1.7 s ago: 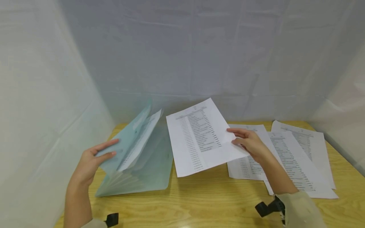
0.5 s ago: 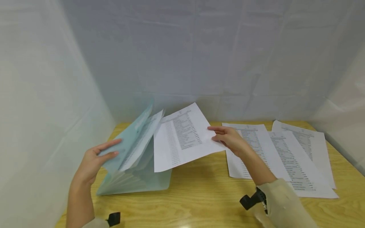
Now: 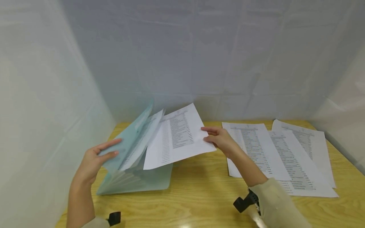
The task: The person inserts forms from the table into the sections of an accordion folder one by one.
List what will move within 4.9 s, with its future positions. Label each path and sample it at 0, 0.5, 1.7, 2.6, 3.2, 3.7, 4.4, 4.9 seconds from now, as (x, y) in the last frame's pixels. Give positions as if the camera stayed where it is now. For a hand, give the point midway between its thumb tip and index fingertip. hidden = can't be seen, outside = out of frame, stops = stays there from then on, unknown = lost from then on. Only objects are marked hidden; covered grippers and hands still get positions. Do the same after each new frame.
white printed form: (177, 137) (173, 138) (159, 143) (152, 148) (149, 150) stops
right hand: (197, 133) (192, 133) (173, 142) (162, 145) (154, 149) (148, 150) (148, 151) (160, 145)

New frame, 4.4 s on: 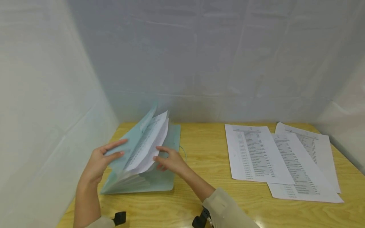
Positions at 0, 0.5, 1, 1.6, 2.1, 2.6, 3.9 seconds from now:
right hand: (151, 151) (163, 146) (190, 140) (233, 133) (261, 139) (271, 149) (271, 159)

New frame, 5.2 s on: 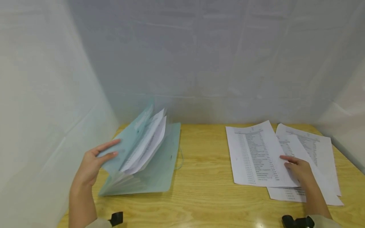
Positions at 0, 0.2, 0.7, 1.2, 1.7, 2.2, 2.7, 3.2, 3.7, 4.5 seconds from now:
white printed form: (259, 156) (259, 155) (256, 152) (252, 148) (246, 146) (237, 148) (229, 145) (220, 144) (213, 145) (204, 144)
right hand: (275, 158) (276, 158) (274, 156) (271, 151) (266, 148) (257, 147) (249, 143) (240, 141) (232, 141) (223, 140)

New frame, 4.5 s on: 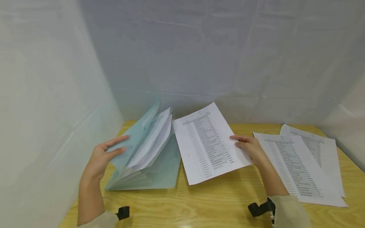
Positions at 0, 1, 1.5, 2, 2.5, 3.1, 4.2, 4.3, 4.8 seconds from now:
white printed form: (208, 143) (199, 141) (194, 140) (189, 140) (185, 143) (182, 142) (180, 143) stops
right hand: (227, 139) (217, 138) (212, 139) (208, 142) (203, 144) (201, 144) (197, 144) (195, 145) (193, 146)

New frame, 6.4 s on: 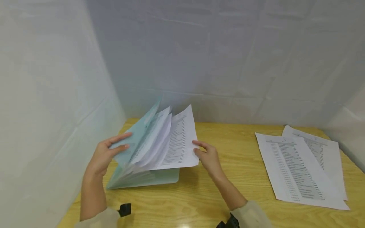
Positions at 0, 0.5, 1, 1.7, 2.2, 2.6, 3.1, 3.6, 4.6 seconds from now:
white printed form: (174, 142) (172, 144) (170, 145) (168, 146) (165, 148) (164, 149) stops
right hand: (189, 144) (187, 144) (183, 144) (181, 143) (175, 145) (169, 146) (165, 148) stops

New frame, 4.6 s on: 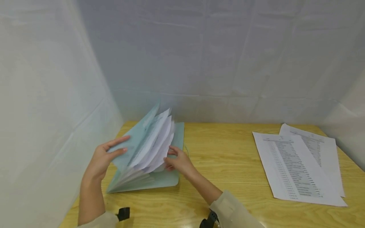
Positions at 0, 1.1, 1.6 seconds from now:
right hand: (163, 151) (206, 143) (239, 141)

